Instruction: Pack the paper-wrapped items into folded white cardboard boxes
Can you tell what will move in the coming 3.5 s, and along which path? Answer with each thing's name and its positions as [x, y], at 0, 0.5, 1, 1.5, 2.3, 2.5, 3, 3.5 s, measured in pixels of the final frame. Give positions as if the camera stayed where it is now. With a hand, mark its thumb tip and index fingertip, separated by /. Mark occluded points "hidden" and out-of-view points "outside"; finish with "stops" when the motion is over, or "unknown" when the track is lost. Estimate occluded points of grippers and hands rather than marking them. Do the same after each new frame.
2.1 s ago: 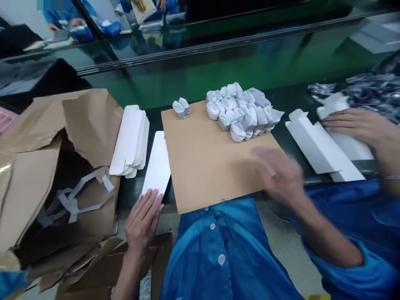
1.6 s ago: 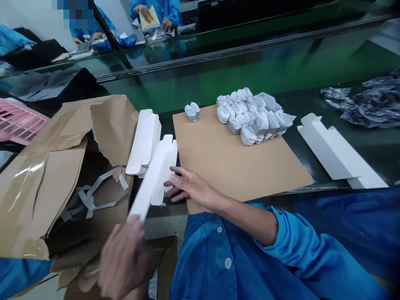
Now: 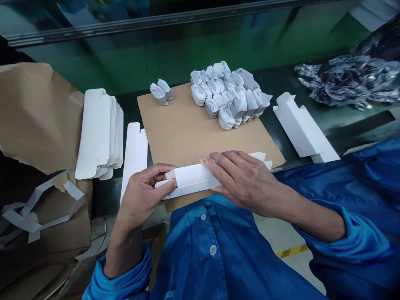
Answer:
white cardboard box: [211, 175] [220, 143] [191, 192] [196, 194] [173, 175] [186, 168] stops
paper-wrapped item: [158, 95] [158, 95] [158, 95] [158, 95] [158, 95] [158, 95] [154, 114] [164, 118]
left hand: [176, 178]/[178, 174] [158, 175]/[145, 150] [196, 177]/[183, 161] [203, 181]/[180, 160] [161, 151]/[147, 142] [186, 164]/[169, 138] [189, 173]/[192, 157] [189, 175]/[191, 158]
right hand: [214, 182]/[202, 160] [219, 162]/[221, 139] [200, 174]/[185, 160] [186, 170]/[186, 164] [188, 184]/[181, 155] [184, 143]/[180, 138] [153, 105]/[148, 110] [169, 122]/[153, 114]

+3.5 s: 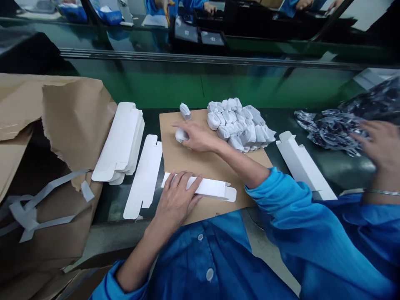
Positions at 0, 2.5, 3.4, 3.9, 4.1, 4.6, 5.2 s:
white cardboard box: [199, 186] [331, 171] [320, 166] stops
white cardboard box: [143, 177] [134, 193] [215, 198] [219, 198] [219, 184] [197, 200] [199, 210]
left hand: [197, 192]/[201, 176] [124, 240]/[120, 230] [192, 198]/[192, 188] [186, 188]/[190, 188] [183, 182]/[184, 168] [209, 192]/[190, 161] [209, 198]/[201, 181]
right hand: [185, 140]/[173, 130] [286, 168]/[283, 159] [219, 212]/[216, 183] [224, 203]/[217, 187] [229, 191]/[227, 174] [209, 199]/[203, 174] [209, 189]/[206, 180]

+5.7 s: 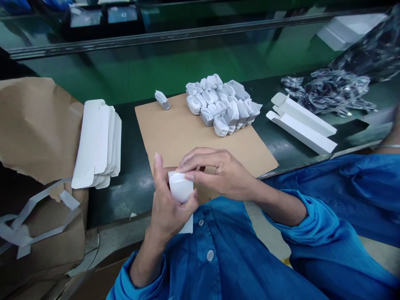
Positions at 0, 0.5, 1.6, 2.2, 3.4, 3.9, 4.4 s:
white cardboard box: [182, 199] [180, 193] [174, 176] [171, 184] [165, 189] [175, 176] [217, 163]
paper-wrapped item: [162, 100] [162, 100] [218, 154] [214, 178] [200, 174] hidden hidden
left hand: [198, 188]/[159, 153] [176, 167]/[161, 156] [183, 193]/[191, 176] [189, 189]/[204, 190] [186, 190]/[202, 185] [206, 178]/[216, 164] [103, 159]/[99, 152]
right hand: [185, 175]/[179, 176] [177, 158]/[171, 144] [221, 155]/[223, 144] [218, 182]/[214, 167] [201, 182]/[192, 166] [210, 162]/[204, 139] unknown

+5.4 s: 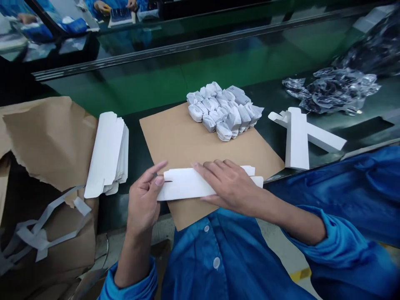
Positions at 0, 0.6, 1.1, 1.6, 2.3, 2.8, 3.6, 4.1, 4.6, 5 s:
white cardboard box: [206, 183] [212, 187] [215, 180] [207, 187] [193, 200] [193, 202] [184, 169] [172, 181] [171, 188] [168, 190]
paper-wrapped item: [224, 131] [224, 131] [224, 131] [224, 131] [224, 131] [224, 131] [223, 129] [211, 149] [218, 157] [224, 159]
left hand: [168, 177]/[166, 167] [183, 192]/[186, 184] [176, 181]/[176, 174] unknown
right hand: [201, 197]/[192, 166] [214, 198]/[198, 172] [218, 179]/[205, 167] [192, 201]/[183, 169] [188, 167]/[191, 164] [194, 183]/[187, 179] [226, 134]/[220, 132] [218, 151]/[209, 143] [223, 154]/[214, 154] [220, 166]/[220, 156]

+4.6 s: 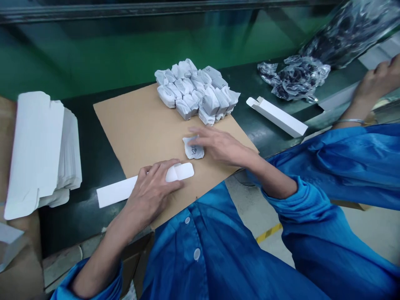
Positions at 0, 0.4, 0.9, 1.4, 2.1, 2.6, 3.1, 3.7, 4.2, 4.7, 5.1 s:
white cardboard box: [143, 186] [138, 189] [136, 193] [140, 189] [265, 124] stops
white cardboard box: hidden hidden hidden hidden [27, 142] [175, 186] [180, 180] [185, 136] [162, 195] [169, 197] [167, 200]
paper-wrapped item: [194, 148] [200, 150] [180, 177] hidden hidden hidden hidden hidden hidden hidden hidden
left hand: [168, 183]/[182, 185] [168, 186]/[176, 184] [168, 191]/[177, 187] [175, 188]/[182, 178] [52, 176]/[47, 166] [141, 189]/[123, 170] [147, 192]/[151, 177] [136, 184]/[106, 147] [172, 178]/[147, 155] [177, 183]/[162, 168] [183, 184]/[133, 158]
right hand: [199, 144]/[190, 145] [197, 157]/[197, 146] [185, 178]/[173, 168] [172, 181]/[161, 158] [214, 127]/[211, 109] [187, 195]/[179, 181] [193, 189]/[178, 163] [195, 162]/[194, 138] [169, 178]/[155, 157] [171, 129]/[173, 146] [157, 172]/[157, 169]

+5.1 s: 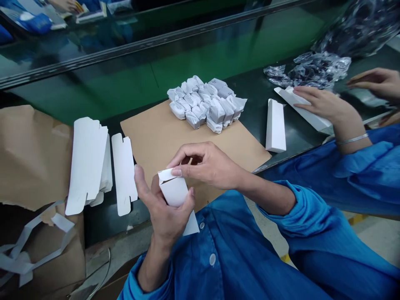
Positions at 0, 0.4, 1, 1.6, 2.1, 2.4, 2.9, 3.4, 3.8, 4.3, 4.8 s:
white cardboard box: [179, 200] [178, 202] [171, 180] [166, 186] [166, 191] [165, 193] [162, 194] [161, 199] [162, 197] [164, 200] [167, 200]
paper-wrapped item: [214, 125] [214, 125] [216, 123] [214, 164] [213, 163] [200, 179] [195, 177] [196, 185] [197, 182] [199, 184] [202, 188]
left hand: [193, 187]/[151, 164] [187, 186]/[157, 160] [149, 155]/[144, 151] [182, 190]/[184, 174] [184, 190]/[200, 188] [182, 192]/[199, 190] [181, 190]/[194, 187] [191, 198]/[200, 199] [189, 191]/[201, 190] [186, 195]/[197, 193] [191, 196]/[204, 194]
right hand: [170, 175]/[170, 173] [172, 187]/[159, 178] [212, 115]/[209, 95] [215, 153]/[223, 153] [214, 174]/[212, 160] [208, 184]/[201, 176] [205, 179]/[193, 169] [208, 181]/[195, 173] [204, 180]/[197, 173] [208, 184]/[194, 179] [202, 188]/[198, 167]

